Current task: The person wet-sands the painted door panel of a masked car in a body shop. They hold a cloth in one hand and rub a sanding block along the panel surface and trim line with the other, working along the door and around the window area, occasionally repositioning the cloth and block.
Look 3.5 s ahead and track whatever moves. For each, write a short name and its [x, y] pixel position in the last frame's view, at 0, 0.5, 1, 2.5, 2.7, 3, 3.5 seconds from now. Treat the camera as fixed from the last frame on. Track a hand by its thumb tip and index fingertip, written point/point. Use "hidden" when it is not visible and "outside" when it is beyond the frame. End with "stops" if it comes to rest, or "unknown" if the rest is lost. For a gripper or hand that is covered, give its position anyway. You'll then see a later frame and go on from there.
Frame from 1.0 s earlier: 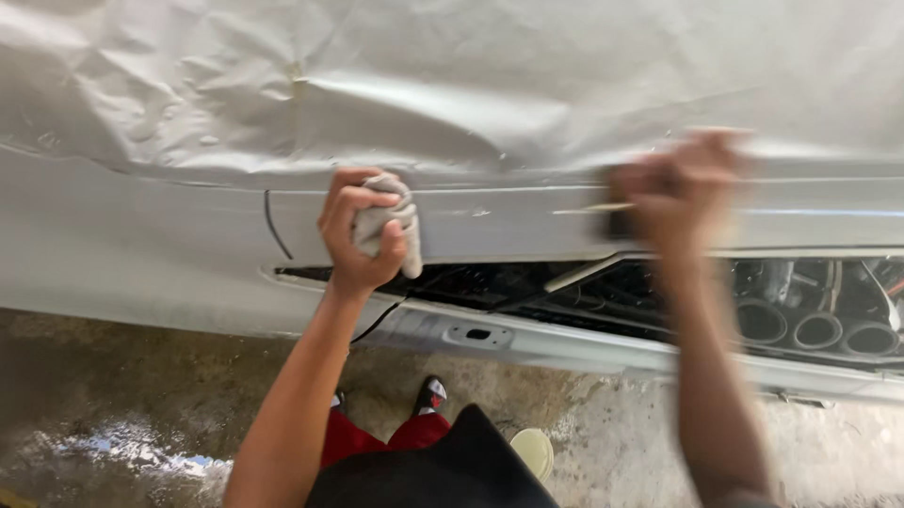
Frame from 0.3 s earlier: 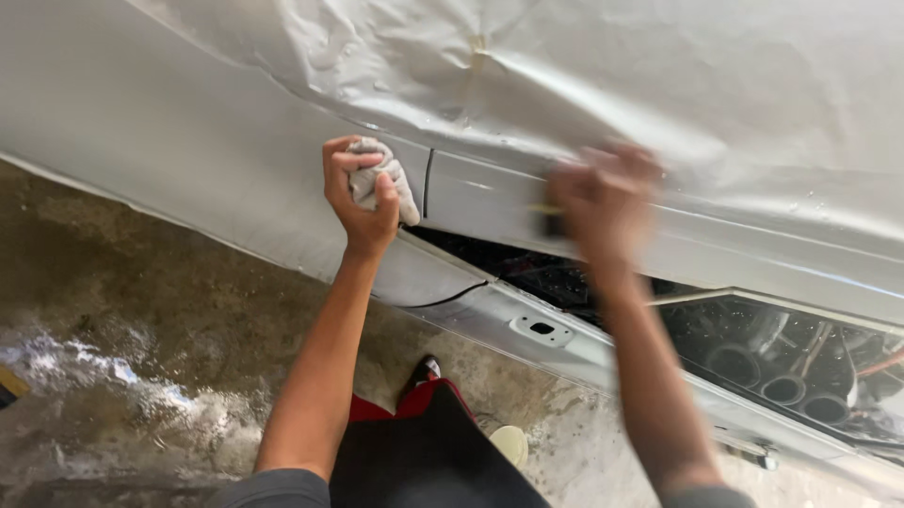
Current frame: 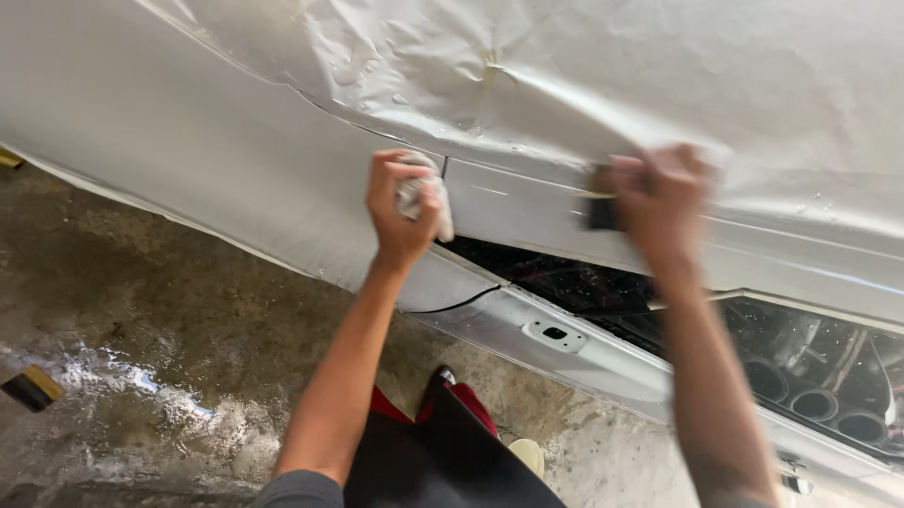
crumpled light gray cloth: [422, 195] [404, 199] [413, 177] [400, 166] [414, 177] [409, 181] [419, 187]
black and yellow sanding block: [605, 196] [491, 213] [464, 166] [647, 168] [664, 198] [460, 170] [507, 196]
left hand: [426, 187]/[421, 174] [401, 189]/[404, 179] [408, 164]/[412, 158] [397, 137]/[398, 132] [411, 166]/[410, 154] [401, 165]/[402, 154] [413, 167]/[414, 157]
right hand: [627, 172]/[635, 174] [519, 203]/[522, 209] [489, 149]/[502, 165] [639, 153]/[647, 161] [675, 174]/[673, 184] [491, 145]/[498, 139] [541, 176]/[550, 163]

